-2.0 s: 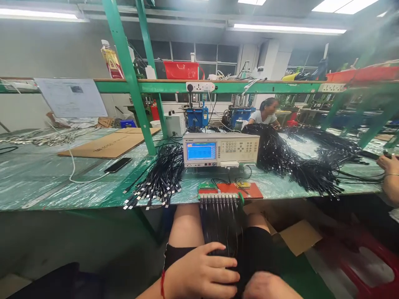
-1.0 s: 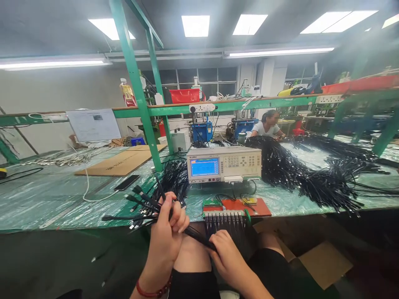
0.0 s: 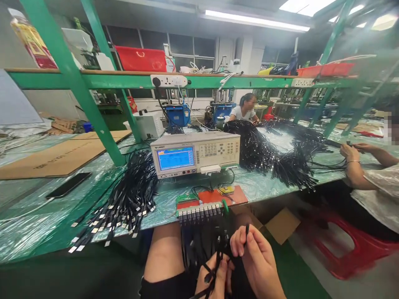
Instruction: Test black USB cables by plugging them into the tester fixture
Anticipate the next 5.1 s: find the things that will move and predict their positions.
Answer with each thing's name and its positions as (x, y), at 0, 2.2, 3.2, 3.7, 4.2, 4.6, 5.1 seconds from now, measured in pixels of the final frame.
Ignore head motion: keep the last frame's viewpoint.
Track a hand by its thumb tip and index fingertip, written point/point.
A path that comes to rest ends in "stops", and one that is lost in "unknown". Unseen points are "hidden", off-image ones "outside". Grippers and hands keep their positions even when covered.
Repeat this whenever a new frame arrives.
bundle of black USB cables: (217, 262) (215, 244) (212, 248) (212, 255) (216, 259) (215, 251) (213, 249)
black USB cable: (246, 235) (234, 210) (235, 213) (252, 233) (238, 217) (235, 210) (235, 210)
left hand: (226, 257)/(233, 267) (221, 241)/(214, 235) (219, 239)/(213, 236) (222, 253)/(226, 266) (226, 252)/(232, 263) (224, 246)/(230, 258) (223, 244)/(228, 258)
right hand: (248, 233)/(242, 246) (233, 203)/(238, 214) (234, 209)/(239, 222) (250, 232)/(254, 253) (238, 211)/(236, 222) (234, 205)/(235, 218) (234, 205)/(236, 218)

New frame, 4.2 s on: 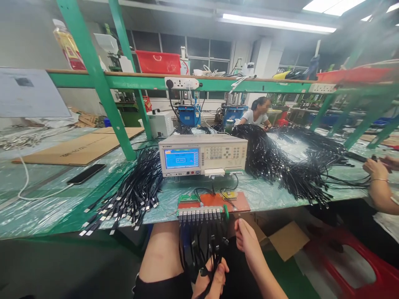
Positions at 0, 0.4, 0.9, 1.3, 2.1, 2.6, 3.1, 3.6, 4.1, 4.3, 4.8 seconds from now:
bundle of black USB cables: (211, 264) (211, 256) (209, 254) (211, 255) (210, 258) (208, 261) (208, 266) (196, 251) (204, 240) (206, 241) (209, 244)
black USB cable: (239, 224) (236, 217) (236, 217) (236, 216) (235, 216) (235, 217) (233, 250) (246, 226) (244, 221) stops
left hand: (222, 260)/(227, 271) (221, 253)/(226, 266) (220, 251)/(224, 265) (222, 254)/(226, 270) (222, 259)/(225, 273) (217, 257)/(223, 273) (218, 262)/(223, 266) (201, 243)/(206, 249) (211, 237)/(217, 234) (212, 237)/(221, 239) (216, 241)/(220, 240)
right hand: (239, 219)/(236, 229) (235, 212)/(235, 225) (235, 212)/(236, 226) (235, 210)/(236, 223) (235, 211)/(234, 223) (235, 213)/(235, 226) (219, 248)/(220, 257) (239, 218)/(239, 224) (237, 214)/(237, 222) stops

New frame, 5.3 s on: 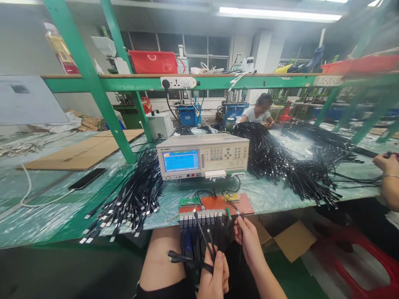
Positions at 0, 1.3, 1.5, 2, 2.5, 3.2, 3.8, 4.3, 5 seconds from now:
bundle of black USB cables: (211, 252) (202, 253) (205, 254) (207, 253) (208, 253) (209, 260) (212, 263) (212, 259) (210, 258)
black USB cable: (243, 221) (251, 229) (248, 226) (248, 226) (248, 225) (246, 225) (245, 222) (245, 222) (250, 226)
left hand: (221, 253)/(221, 246) (209, 248)/(217, 254) (212, 249)/(218, 255) (215, 249)/(222, 253) (216, 249)/(223, 256) (219, 257)/(226, 261) (221, 260)/(229, 264) (221, 257)/(229, 261) (220, 255)/(226, 265)
right hand: (237, 216)/(236, 224) (243, 223)/(242, 231) (240, 220)/(239, 227) (239, 219)/(240, 228) (239, 218)/(241, 228) (239, 217)/(238, 226) stops

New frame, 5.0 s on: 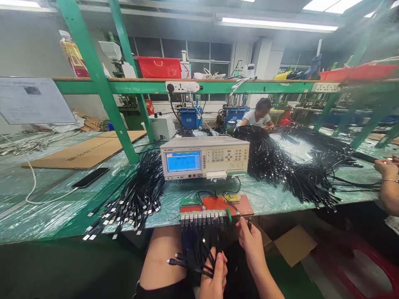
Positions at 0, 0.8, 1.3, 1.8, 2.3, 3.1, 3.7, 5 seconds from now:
left hand: (221, 253)/(226, 264) (221, 247)/(226, 260) (222, 248)/(227, 261) (222, 251)/(227, 263) (220, 253)/(225, 265) (219, 256)/(224, 264) (210, 248)/(219, 259) (221, 248)/(227, 261)
right hand: (242, 218)/(238, 227) (239, 220)/(235, 224) (238, 214)/(236, 224) (238, 214)/(236, 223) (237, 215)/(235, 223) (234, 234)/(231, 233) (243, 219)/(243, 227) (238, 214)/(239, 224)

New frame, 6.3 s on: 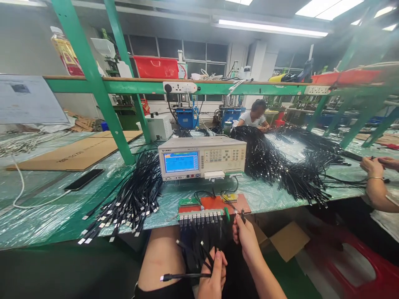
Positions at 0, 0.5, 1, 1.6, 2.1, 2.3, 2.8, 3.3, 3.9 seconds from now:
left hand: (218, 253)/(224, 268) (223, 251)/(229, 266) (216, 248)/(224, 261) (217, 247)/(225, 262) (217, 250)/(225, 265) (215, 252)/(224, 266) (218, 251)/(221, 267) (220, 254)/(227, 270) (212, 250)/(218, 255)

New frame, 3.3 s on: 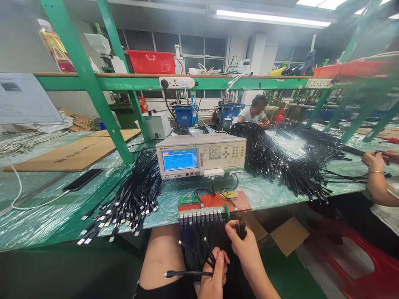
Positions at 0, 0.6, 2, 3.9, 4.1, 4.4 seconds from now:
bundle of black USB cables: (211, 257) (206, 253) (213, 253) (209, 249) (210, 251) (212, 251)
left hand: (220, 252)/(227, 267) (212, 247)/(218, 252) (221, 252)/(229, 262) (216, 248)/(223, 247) (219, 249)/(225, 252) (220, 250)/(227, 255)
right hand: (228, 226)/(229, 230) (238, 215)/(235, 227) (236, 208)/(233, 220) unknown

